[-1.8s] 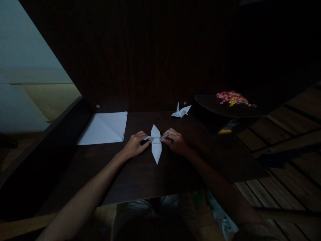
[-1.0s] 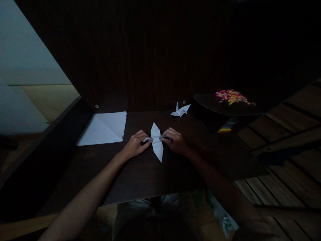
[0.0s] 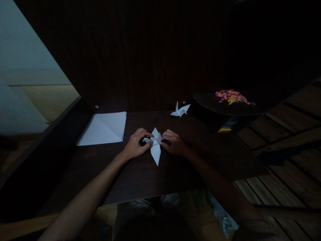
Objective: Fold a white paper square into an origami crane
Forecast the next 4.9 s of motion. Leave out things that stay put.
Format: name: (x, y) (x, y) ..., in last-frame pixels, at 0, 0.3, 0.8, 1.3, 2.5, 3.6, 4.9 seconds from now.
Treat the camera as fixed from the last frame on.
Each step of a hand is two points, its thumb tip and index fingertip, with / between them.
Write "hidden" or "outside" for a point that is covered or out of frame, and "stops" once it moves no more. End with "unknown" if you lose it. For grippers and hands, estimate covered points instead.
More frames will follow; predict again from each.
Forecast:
white origami crane: (156, 143) (156, 143) (156, 144) (157, 143) (158, 140) (159, 133) (157, 133)
left hand: (152, 142)/(153, 138) (153, 141)/(155, 141) (154, 141)/(155, 130) (154, 140)/(155, 131) (153, 145)/(156, 143) (140, 133)/(139, 129) (147, 135)/(145, 130)
right hand: (160, 143)/(162, 144) (162, 142)/(162, 141) (158, 142)/(158, 132) (158, 141)/(158, 133) (160, 145)/(164, 128) (163, 138)/(162, 136) (163, 138)/(162, 136)

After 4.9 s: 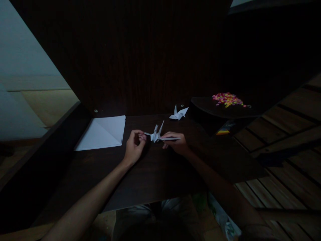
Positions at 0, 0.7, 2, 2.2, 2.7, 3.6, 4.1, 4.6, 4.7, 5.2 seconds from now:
white origami crane: (156, 137) (159, 145) (156, 145) (156, 142) (157, 141) (157, 143) (156, 143) (156, 150) stops
left hand: (146, 138)/(144, 133) (153, 148)/(156, 150) (144, 144)/(151, 144) (143, 143)/(151, 138) (147, 145)/(149, 133) (152, 148)/(157, 140) (150, 143)/(150, 141) (155, 150)/(150, 150) (155, 150)/(151, 152) (155, 153)/(151, 157)
right hand: (162, 141)/(161, 140) (164, 142)/(164, 141) (165, 143)/(165, 143) (167, 143)/(165, 142) (169, 140)/(165, 135) (163, 149)/(156, 141) (161, 142)/(159, 136) (160, 150)/(162, 149) (160, 150)/(162, 150) (160, 152)/(162, 154)

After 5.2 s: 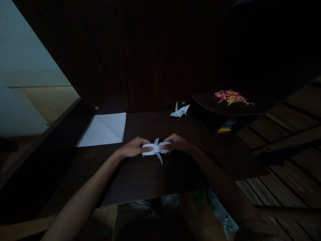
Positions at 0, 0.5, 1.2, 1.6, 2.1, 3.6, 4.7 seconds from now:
white origami crane: (156, 149) (157, 147) (157, 147) (157, 146) (153, 144) (152, 144) (160, 130)
left hand: (155, 150)/(151, 154) (154, 149)/(150, 152) (155, 150)/(150, 152) (155, 149)/(152, 150) (153, 146)/(147, 153) (149, 143)/(145, 145) (139, 131)/(141, 130)
right hand: (161, 149)/(163, 151) (162, 147)/(163, 150) (163, 147)/(164, 150) (163, 146)/(164, 148) (165, 131)/(165, 126) (158, 140)/(159, 143) (165, 132)/(167, 134)

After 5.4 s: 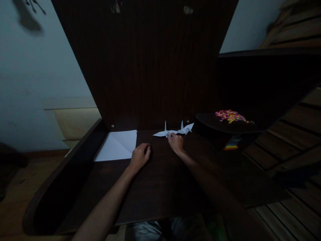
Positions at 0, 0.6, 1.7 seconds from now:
left hand: (149, 148)/(151, 146) (148, 147)/(149, 145) (135, 144)/(130, 145)
right hand: (169, 135)/(169, 137) (167, 135)/(169, 133) (169, 152)/(169, 152)

